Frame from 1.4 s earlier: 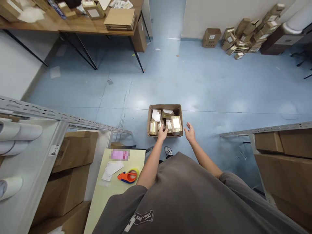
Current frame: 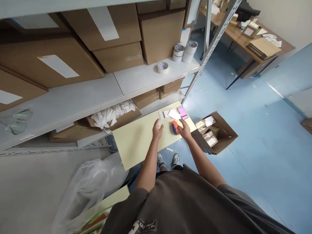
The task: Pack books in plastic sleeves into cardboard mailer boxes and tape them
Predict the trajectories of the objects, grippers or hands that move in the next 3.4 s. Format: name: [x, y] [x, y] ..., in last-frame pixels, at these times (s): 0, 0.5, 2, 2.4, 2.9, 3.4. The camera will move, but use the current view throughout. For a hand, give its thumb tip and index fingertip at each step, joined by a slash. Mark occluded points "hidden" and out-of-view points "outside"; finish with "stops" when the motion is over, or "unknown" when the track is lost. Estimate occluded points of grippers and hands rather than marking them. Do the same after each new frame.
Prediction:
orange and blue tape dispenser: [176, 127] [177, 127] [156, 117] [157, 109] [160, 91] [147, 80]
left hand: [165, 124]/[161, 118] [173, 134]/[172, 130] [149, 127]/[151, 124] [151, 114]/[155, 115] [151, 102]/[144, 93] [145, 113]/[137, 107]
right hand: [178, 126]/[178, 119] [174, 132]/[175, 132] [158, 125]/[160, 119] [159, 116]/[160, 112] [161, 97]/[162, 93] [150, 83]/[148, 80]

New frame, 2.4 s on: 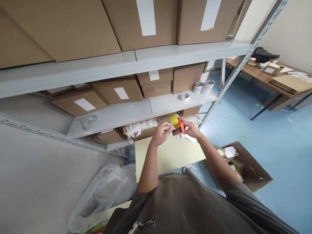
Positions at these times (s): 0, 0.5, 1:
orange and blue tape dispenser: [178, 125] [181, 113] [171, 104]
left hand: [174, 127]/[176, 129] [174, 119]/[170, 113] [169, 127]/[163, 121]
right hand: [178, 131]/[180, 128] [182, 117]/[183, 114] [174, 106]/[172, 104]

